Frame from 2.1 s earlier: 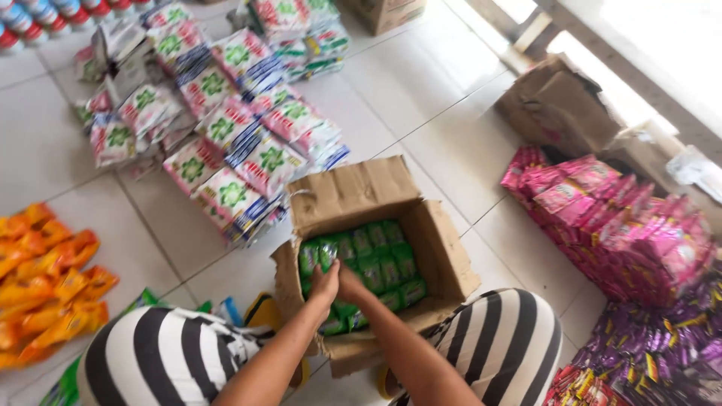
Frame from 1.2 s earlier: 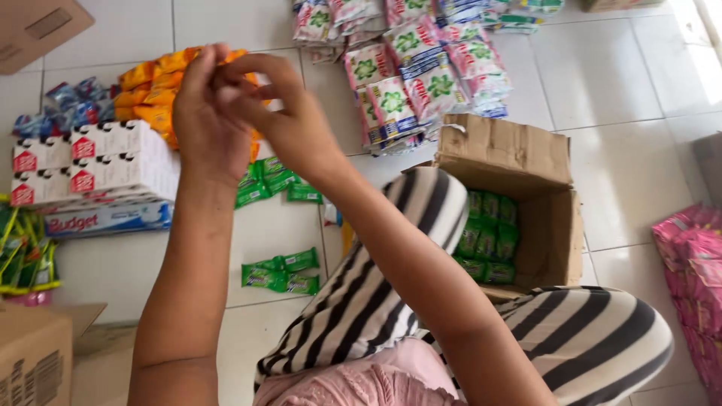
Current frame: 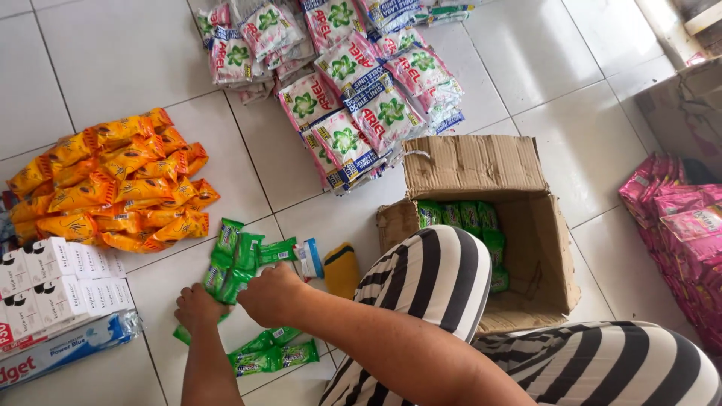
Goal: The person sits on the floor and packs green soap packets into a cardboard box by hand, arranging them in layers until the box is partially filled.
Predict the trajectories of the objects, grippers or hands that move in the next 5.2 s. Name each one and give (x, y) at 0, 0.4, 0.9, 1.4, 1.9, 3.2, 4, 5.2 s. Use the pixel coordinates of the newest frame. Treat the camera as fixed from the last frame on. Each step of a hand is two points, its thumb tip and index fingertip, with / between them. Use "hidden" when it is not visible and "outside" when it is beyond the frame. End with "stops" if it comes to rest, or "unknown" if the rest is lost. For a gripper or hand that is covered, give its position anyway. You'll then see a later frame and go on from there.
long strip of green soap packets: (223, 276) (237, 345) outside outside outside outside (575, 238) (437, 233)
left hand: (231, 307)/(197, 290) (237, 322)/(206, 306) (241, 270)/(194, 226) outside outside/(706, 99) (572, 184)/(593, 186) (545, 191)/(532, 187) (420, 272)/(426, 239)
right hand: (258, 309)/(255, 304) (256, 326)/(244, 312) (309, 295)/(297, 240) (532, 300)/(712, 116) (658, 212)/(657, 166) (648, 209)/(606, 194) (563, 183)/(517, 192) (434, 217)/(448, 206)

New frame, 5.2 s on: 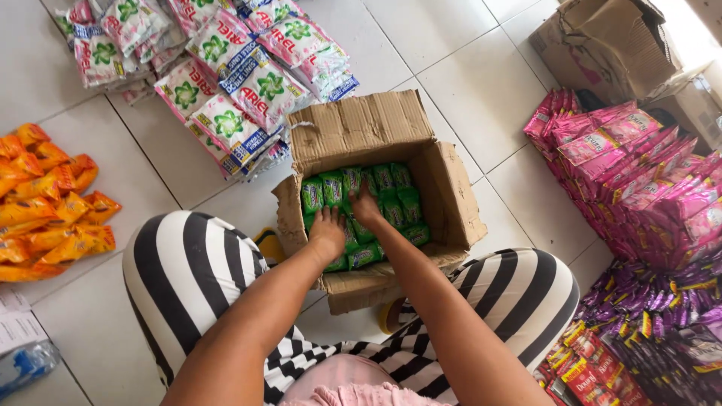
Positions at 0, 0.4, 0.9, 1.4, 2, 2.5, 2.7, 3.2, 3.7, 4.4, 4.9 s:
small bunch of green soap packets: hidden hidden (139, 398) (210, 346) (159, 317) (282, 152) (402, 169) (402, 222) (404, 235) (362, 261) (333, 269)
left hand: (341, 246)/(342, 213) (371, 198)/(357, 182) outside/(1, 254) (192, 362)/(186, 331) (160, 338)/(150, 306) (283, 204)/(274, 115) (379, 214)/(402, 151) (393, 242)/(399, 204) (395, 255)/(403, 217) (332, 268)/(333, 266) (331, 234)/(333, 212)
right hand: (350, 190)/(365, 176) (360, 160)/(354, 155) (12, 311)/outside (132, 328)/(128, 300) (138, 326)/(121, 292) (366, 111)/(303, 113) (448, 135)/(417, 131) (423, 192)/(402, 205) (417, 190)/(393, 208) (380, 262)/(378, 248) (347, 280)/(346, 275)

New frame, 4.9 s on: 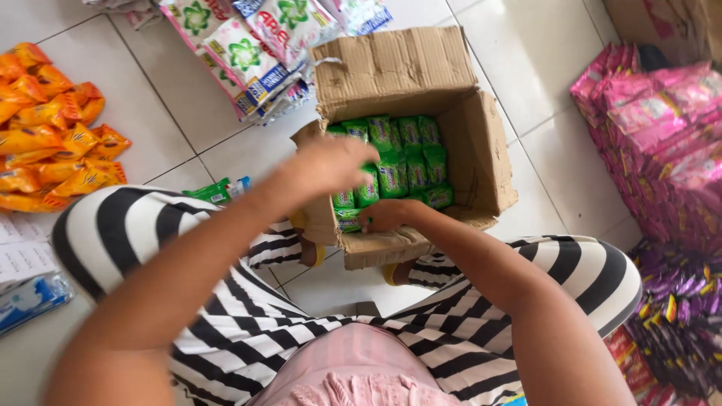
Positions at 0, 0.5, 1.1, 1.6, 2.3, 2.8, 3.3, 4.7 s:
small bunch of green soap packets: (352, 219) (376, 212) stops
green soap packet: (208, 193) (208, 193) (230, 179) (241, 191) (254, 75) (456, 121) (427, 156) (425, 198)
blue and white packet: (239, 187) (239, 187) (239, 187) (243, 177) (312, 53) (483, 97) (435, 128) (426, 183)
left hand: (361, 182)/(364, 159) (235, 189)/(197, 186) (260, 198)/(217, 179) (261, 195)/(233, 190) (275, 64)/(284, 73) (457, 89)/(459, 92) (423, 123)/(430, 128) (411, 204)/(408, 206)
right hand: (365, 231)/(364, 227) (265, 127)/(266, 130) (244, 173)/(251, 175) (238, 159)/(238, 160) (313, 54)/(304, 39) (468, 106)/(472, 77) (427, 142)/(442, 121) (435, 180)/(430, 177)

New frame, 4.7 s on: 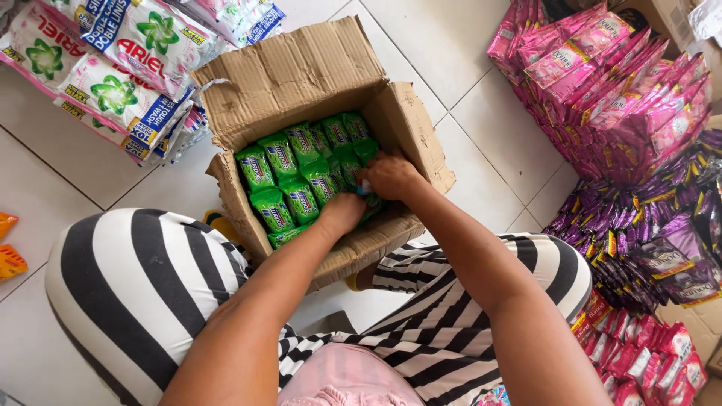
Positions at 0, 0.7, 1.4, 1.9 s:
green soap packet: (368, 201) (355, 208) (363, 217) (369, 225)
blue and white packet: (363, 187) (362, 181) (385, 200) (397, 210)
left hand: (355, 210)/(354, 211) (341, 237)/(350, 205) (360, 227)/(361, 195) outside
right hand: (369, 185)/(365, 181) (375, 181)/(363, 171) (371, 187)/(371, 172) (576, 159)/(574, 143)

